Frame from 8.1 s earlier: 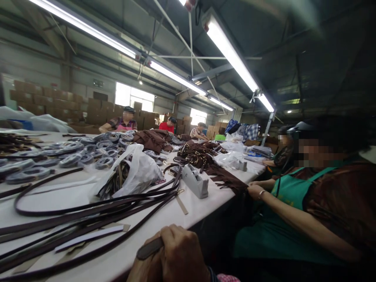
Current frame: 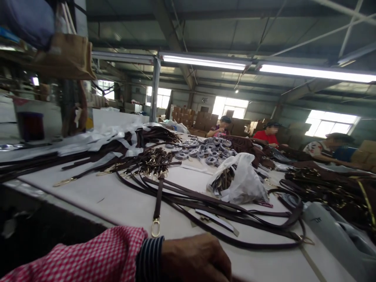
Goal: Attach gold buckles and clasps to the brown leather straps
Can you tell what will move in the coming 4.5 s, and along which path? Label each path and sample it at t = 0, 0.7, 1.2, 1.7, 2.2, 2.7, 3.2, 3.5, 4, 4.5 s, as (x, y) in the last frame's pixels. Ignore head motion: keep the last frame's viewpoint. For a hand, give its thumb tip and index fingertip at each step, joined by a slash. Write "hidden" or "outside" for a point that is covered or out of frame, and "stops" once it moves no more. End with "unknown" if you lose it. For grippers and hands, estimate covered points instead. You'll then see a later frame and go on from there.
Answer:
short brown strap with gold buckle and clasp: (159, 201) (149, 199) (244, 229) (253, 252) (269, 256) outside outside outside outside outside
long brown leather strap: hidden hidden (268, 268) outside outside (287, 276) outside outside outside outside
left hand: outside (175, 177)/(174, 172) (255, 235)/(245, 226) (265, 259)/(253, 251) (269, 252)/(268, 250) (302, 281)/outside outside outside outside outside

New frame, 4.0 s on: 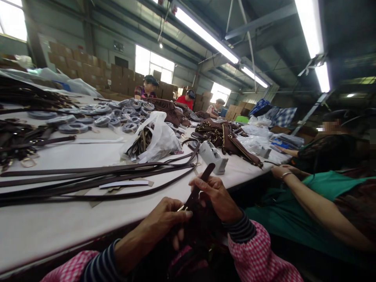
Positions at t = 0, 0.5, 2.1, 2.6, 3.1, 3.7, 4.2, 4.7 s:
short brown strap with gold buckle and clasp: (180, 211) (180, 210) hidden hidden hidden (150, 218) (143, 214) (138, 216)
long brown leather strap: (197, 192) (192, 192) (167, 207) (191, 200) (183, 206) (189, 208) (167, 216) (159, 208)
left hand: (195, 213)/(188, 225) (192, 212)/(191, 223) (186, 213)/(180, 222) unknown
right hand: (197, 177)/(192, 184) (184, 194)/(183, 202) (181, 209)/(177, 215) (178, 203)/(184, 207) (177, 206)/(177, 215) (188, 197)/(186, 206) (168, 205)/(182, 221) (155, 203)/(156, 198)

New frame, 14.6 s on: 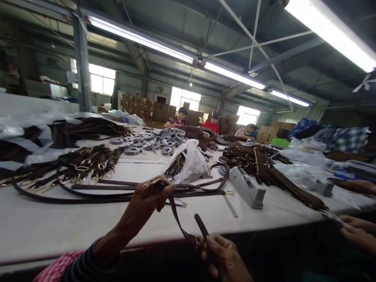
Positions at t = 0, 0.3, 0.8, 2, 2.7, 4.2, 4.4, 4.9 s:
short brown strap with gold buckle and clasp: (173, 205) (165, 215) (185, 207) (206, 242) (216, 248) (210, 246) (207, 244) (197, 238)
long brown leather strap: (204, 233) (203, 237) (201, 226) (212, 216) (232, 227) (231, 232) (228, 229) (225, 230)
left hand: (175, 187)/(169, 193) (179, 198)/(181, 194) (191, 209)/(193, 213) (211, 225)/(214, 229) (222, 241)/(215, 256) (222, 243)/(215, 257) (217, 242)/(213, 254) (206, 248)/(204, 229)
right hand: (208, 235)/(201, 246) (208, 246)/(207, 265) (204, 228)/(204, 244) (208, 213)/(197, 215) (243, 207)/(229, 212) (228, 223)/(222, 234) (222, 223)/(217, 234) (225, 225)/(222, 222)

